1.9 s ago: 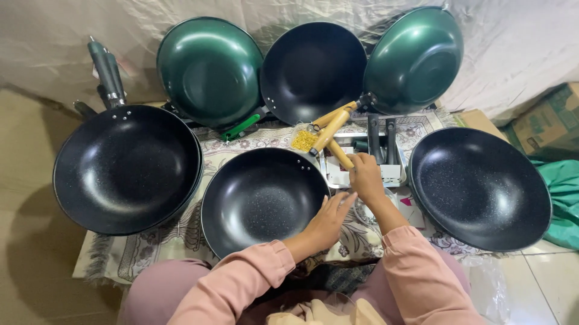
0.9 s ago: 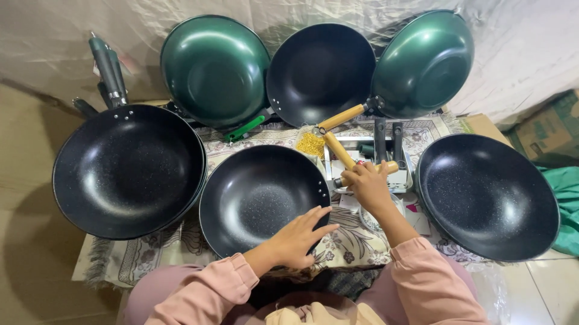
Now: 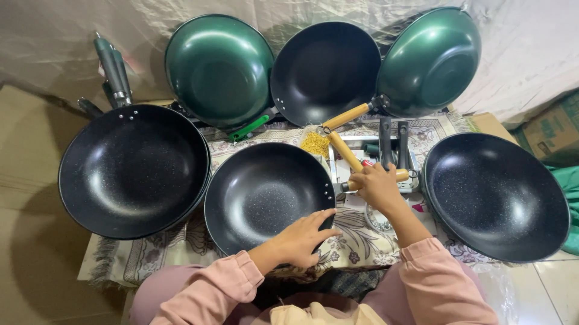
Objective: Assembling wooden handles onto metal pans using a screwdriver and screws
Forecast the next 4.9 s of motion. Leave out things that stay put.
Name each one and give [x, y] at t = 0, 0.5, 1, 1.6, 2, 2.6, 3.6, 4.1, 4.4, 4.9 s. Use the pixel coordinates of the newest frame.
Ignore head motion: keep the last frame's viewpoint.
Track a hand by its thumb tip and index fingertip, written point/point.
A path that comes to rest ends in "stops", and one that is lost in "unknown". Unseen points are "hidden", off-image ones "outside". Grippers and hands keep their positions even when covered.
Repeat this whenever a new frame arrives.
left hand: [312, 255]/[339, 232] [315, 155]/[317, 153] [316, 144]/[315, 143] [313, 137]/[315, 138] [311, 134]/[313, 132] [316, 136]/[315, 136] [312, 134]/[311, 132] [301, 130]/[301, 128] [307, 136]/[306, 133] [310, 180]/[310, 173]
right hand: [359, 193]/[352, 180] [335, 154]/[337, 149] [327, 145]/[327, 146] [323, 139]/[322, 138] [320, 134]/[321, 131] [322, 129]/[322, 125] [321, 137]/[321, 133] [346, 126]/[359, 91] [307, 144]/[308, 134] [322, 175]/[324, 172]

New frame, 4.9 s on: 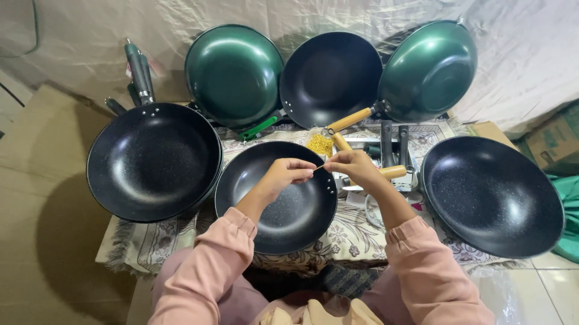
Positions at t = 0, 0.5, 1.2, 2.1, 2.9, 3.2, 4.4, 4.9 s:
yellow rubber band: [319, 167] [324, 177] [333, 197] hidden hidden hidden hidden [334, 188]
small pink and white tag: hidden hidden hidden hidden hidden hidden [335, 152] [321, 177]
left hand: [313, 173]/[313, 167] [312, 179]/[310, 171] [338, 193]/[339, 183] [351, 164]/[355, 161] [351, 167]/[356, 173] [351, 168]/[356, 173] [332, 149]/[333, 157] [319, 180]/[317, 173]
right hand: [325, 168]/[327, 166] [341, 179]/[343, 176] [347, 192]/[345, 179] [367, 160]/[367, 161] [371, 167]/[368, 167] [373, 166]/[368, 167] [340, 158]/[340, 157] [329, 177]/[329, 175]

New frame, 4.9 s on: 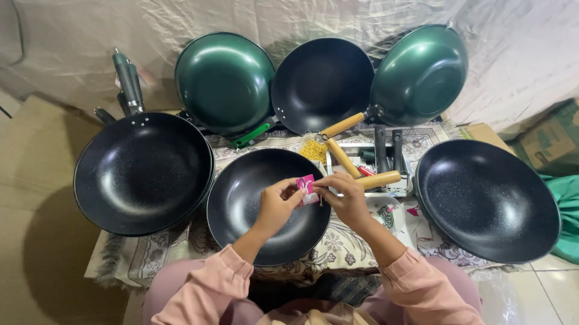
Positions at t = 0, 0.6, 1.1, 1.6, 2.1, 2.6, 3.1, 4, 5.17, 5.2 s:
small pink and white tag: [307, 189] [305, 188] [307, 187] [308, 187] [308, 187] [308, 186] [306, 191] [307, 195] [306, 206] [306, 206]
left hand: [305, 191]/[303, 184] [304, 194]/[305, 182] [308, 194]/[308, 183] [310, 196]/[310, 185] [311, 195]/[310, 186] [307, 194]/[307, 188] [299, 185]/[306, 187] [308, 193]/[307, 188] [305, 195]/[306, 198] [305, 195]/[306, 198]

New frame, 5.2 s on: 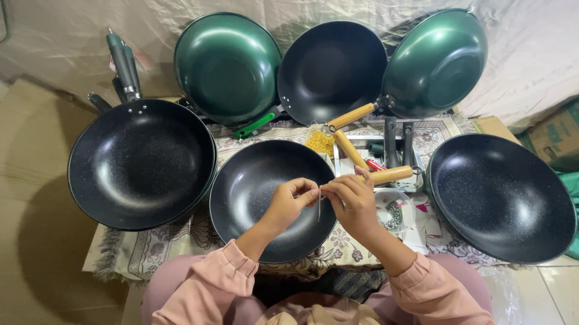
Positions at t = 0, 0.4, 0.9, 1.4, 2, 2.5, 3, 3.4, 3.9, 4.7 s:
yellow rubber band: hidden hidden hidden [314, 183] [317, 188] [317, 191] [317, 194] [318, 196] [314, 190] [319, 190]
small pink and white tag: [319, 202] [320, 203] [315, 197] [302, 182] [308, 184] [317, 202] [316, 206] [321, 204] [315, 200] [325, 196]
left hand: [318, 191]/[319, 194] [317, 189]/[321, 195] [315, 191]/[312, 198] [300, 179]/[297, 184] [308, 182]/[305, 189] [319, 194]/[313, 200] [318, 195]/[313, 203] [310, 188]/[309, 195] [303, 178]/[307, 185] [313, 182]/[314, 189]
right hand: [325, 188]/[321, 189] [325, 189]/[322, 189] [319, 195]/[318, 191] [327, 188]/[328, 185] [325, 190]/[328, 187] [321, 204]/[319, 200] [324, 210]/[321, 205] [327, 211]/[326, 206] [327, 206]/[325, 202] [333, 197]/[337, 199]

